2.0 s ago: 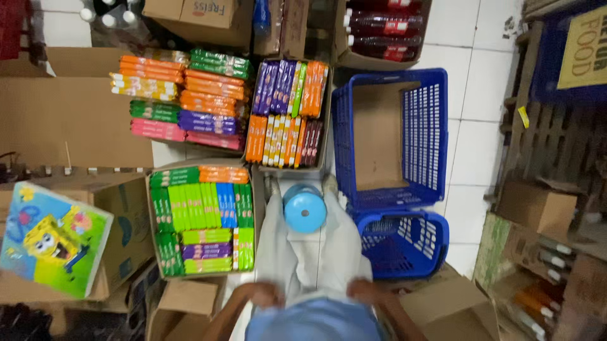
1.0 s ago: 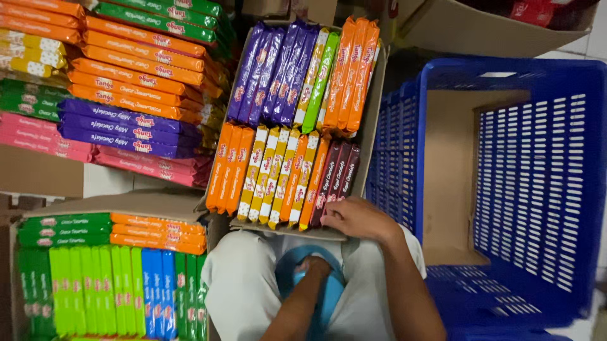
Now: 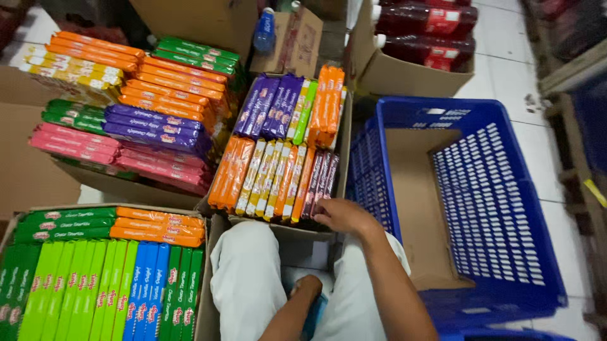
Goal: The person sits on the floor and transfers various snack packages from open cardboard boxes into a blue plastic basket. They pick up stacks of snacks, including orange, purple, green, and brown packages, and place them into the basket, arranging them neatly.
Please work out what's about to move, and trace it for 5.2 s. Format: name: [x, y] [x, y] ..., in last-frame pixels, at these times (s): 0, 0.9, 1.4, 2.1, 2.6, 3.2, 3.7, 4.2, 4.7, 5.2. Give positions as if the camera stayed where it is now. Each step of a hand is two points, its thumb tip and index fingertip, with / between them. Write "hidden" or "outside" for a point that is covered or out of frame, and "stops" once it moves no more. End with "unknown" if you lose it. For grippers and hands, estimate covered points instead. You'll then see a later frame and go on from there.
light blue plastic stool: [311, 311] [285, 322] [309, 335] hidden hidden hidden hidden hidden hidden hidden
stack of orange wafer packs: [327, 104] [327, 104] [327, 104] [329, 105] [338, 104] [439, 180] [400, 199] [386, 185] [355, 165] [362, 168]
left hand: [313, 300]/[310, 306] [316, 300]/[310, 304] [341, 284]/[328, 280] [314, 199]/[310, 181] [321, 201]/[314, 183] [374, 196]/[400, 187] [376, 226]/[385, 207] [370, 222]/[383, 199] [376, 216]/[378, 196] [360, 203]/[373, 178]
right hand: [316, 219]/[319, 216] [312, 218]/[320, 219] [327, 217]/[334, 217] [324, 130]/[349, 109] [331, 118]/[355, 95] [444, 185]/[448, 171] [392, 201]/[407, 188] [379, 200]/[394, 184] [354, 182]/[362, 172] [380, 151]/[383, 146]

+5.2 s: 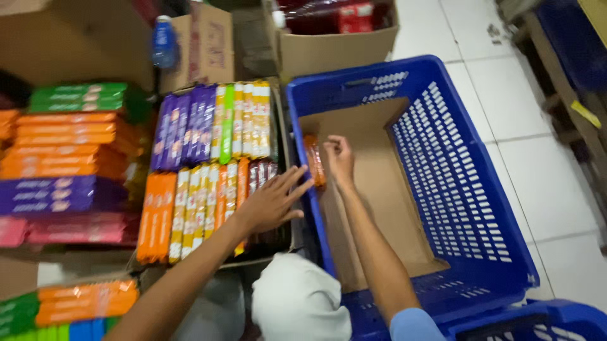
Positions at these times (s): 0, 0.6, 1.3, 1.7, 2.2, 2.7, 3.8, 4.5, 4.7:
stack of yellow-white wafer packs: [256, 118] [254, 111] [325, 121] [363, 159] [334, 157] [333, 161] stops
left hand: [305, 214]/[313, 182] [235, 196]/[231, 171] [281, 213]/[277, 185] [304, 210]/[315, 180] [318, 212]/[325, 187] [316, 213]/[325, 188] [217, 190]/[204, 165] [241, 201]/[214, 170] [241, 204]/[216, 171]
right hand: [327, 144]/[329, 137] [234, 139]/[274, 118] [340, 129]/[335, 123] [352, 165]/[361, 156] [328, 172]/[339, 155] [336, 178]/[343, 172] [201, 137]/[249, 116] [223, 137]/[260, 111] [221, 130]/[256, 113]

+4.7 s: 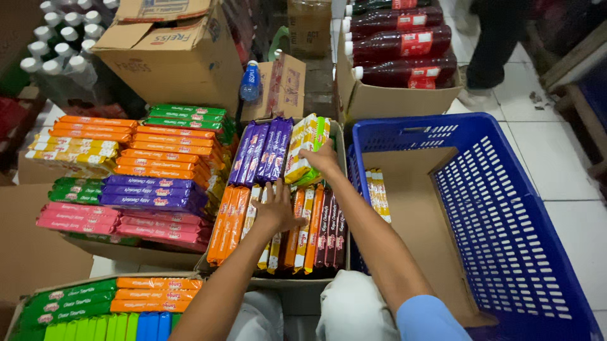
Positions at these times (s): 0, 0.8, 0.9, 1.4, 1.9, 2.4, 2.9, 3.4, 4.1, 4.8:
stack of yellow and lime wafer packs: [307, 148] [424, 203] [418, 208] [397, 199] stops
stack of dark brown wafer packs: [330, 229] [330, 229] [330, 229] [330, 229] [330, 229] [330, 229] [330, 229] [328, 224] [330, 200] [437, 216]
left hand: [307, 222]/[286, 190] [385, 235]/[386, 207] [381, 236]/[379, 210] [382, 238]/[383, 209] [382, 239]/[383, 209] [380, 239]/[381, 210] [374, 236]/[376, 202] [294, 230]/[293, 203] [305, 240]/[301, 206] [389, 231]/[387, 211]
right hand: [296, 155]/[325, 144] [418, 211]/[431, 195] [411, 216]/[434, 198] [400, 198]/[412, 196] [405, 204]/[409, 204] [412, 208]/[409, 211] [414, 186]/[420, 182] [307, 240]/[336, 212] [325, 212]/[340, 183] [440, 224]/[452, 205]

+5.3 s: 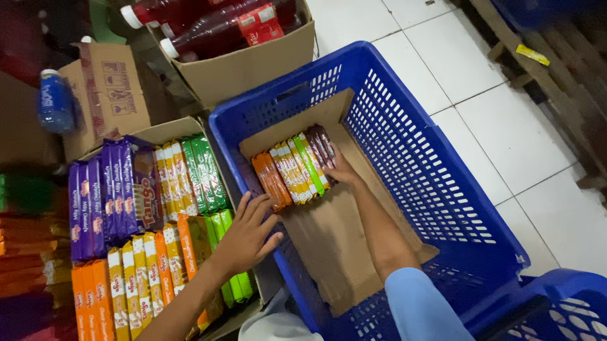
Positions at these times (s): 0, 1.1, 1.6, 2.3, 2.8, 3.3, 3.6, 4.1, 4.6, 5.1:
stack of orange and yellow wafer packs: [177, 254] [177, 254] [177, 254] [186, 264] [194, 242] [342, 170] [358, 164] [344, 145] stops
left hand: [284, 234]/[277, 224] [283, 233]/[273, 217] [157, 275]/[152, 252] [157, 287]/[149, 258] [159, 289]/[150, 263] [273, 230]/[263, 220] [294, 226]/[290, 216] [301, 227]/[296, 217] [296, 229]/[292, 219] [294, 228]/[290, 223]
right hand: [323, 169]/[330, 142] [332, 154]/[332, 151] [169, 267]/[192, 229] [152, 283]/[177, 220] [168, 262]/[176, 192] [332, 177]/[346, 124] [345, 170]/[364, 142] [335, 135]/[355, 128] [348, 151]/[355, 147] [352, 151]/[358, 152]

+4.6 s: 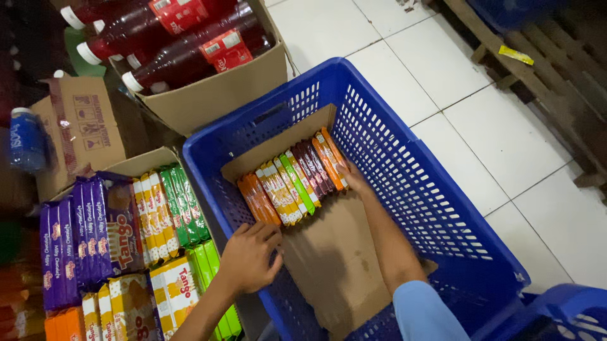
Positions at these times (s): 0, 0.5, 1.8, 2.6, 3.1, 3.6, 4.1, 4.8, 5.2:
thick stack of yellow-white wafer packs: [119, 311] [119, 311] [123, 328] outside outside [144, 298] [292, 238] [302, 265] [292, 266]
left hand: [282, 256]/[278, 245] [280, 255]/[276, 249] [108, 335]/[103, 326] outside [76, 335]/[99, 328] [110, 328]/[121, 319] [225, 296]/[225, 266] [261, 284]/[251, 249] [260, 285]/[249, 253]
right hand: [337, 164]/[345, 158] [341, 163]/[348, 164] [112, 333]/[141, 295] outside/[130, 296] outside/[114, 300] [123, 298]/[137, 258] [276, 247]/[296, 185] [293, 277]/[306, 234] [296, 276]/[294, 234]

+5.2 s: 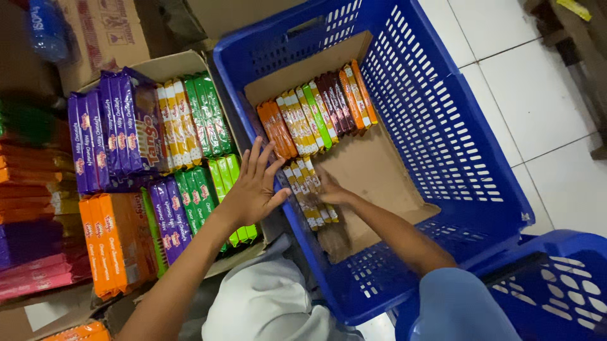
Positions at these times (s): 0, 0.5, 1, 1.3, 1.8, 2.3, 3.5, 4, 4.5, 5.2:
stack of orange wafer packs: [112, 243] [112, 243] [112, 243] [112, 243] [112, 243] [112, 243] [113, 260] [288, 163] [356, 179] [333, 182]
left hand: [291, 192]/[284, 162] [291, 192]/[283, 163] [292, 191]/[284, 164] [292, 189]/[285, 162] [293, 190]/[285, 163] [204, 210]/[202, 198] [107, 265]/[102, 258] [215, 224]/[216, 210] [301, 204]/[295, 182] [301, 206]/[294, 186]
right hand: [313, 201]/[316, 163] [305, 203]/[306, 178] [305, 192]/[311, 201] [313, 184]/[319, 198] [323, 182]/[329, 194] [278, 135]/[287, 150] [148, 231]/[87, 238] [307, 186]/[298, 128] [345, 191]/[367, 163] [336, 194]/[341, 174]

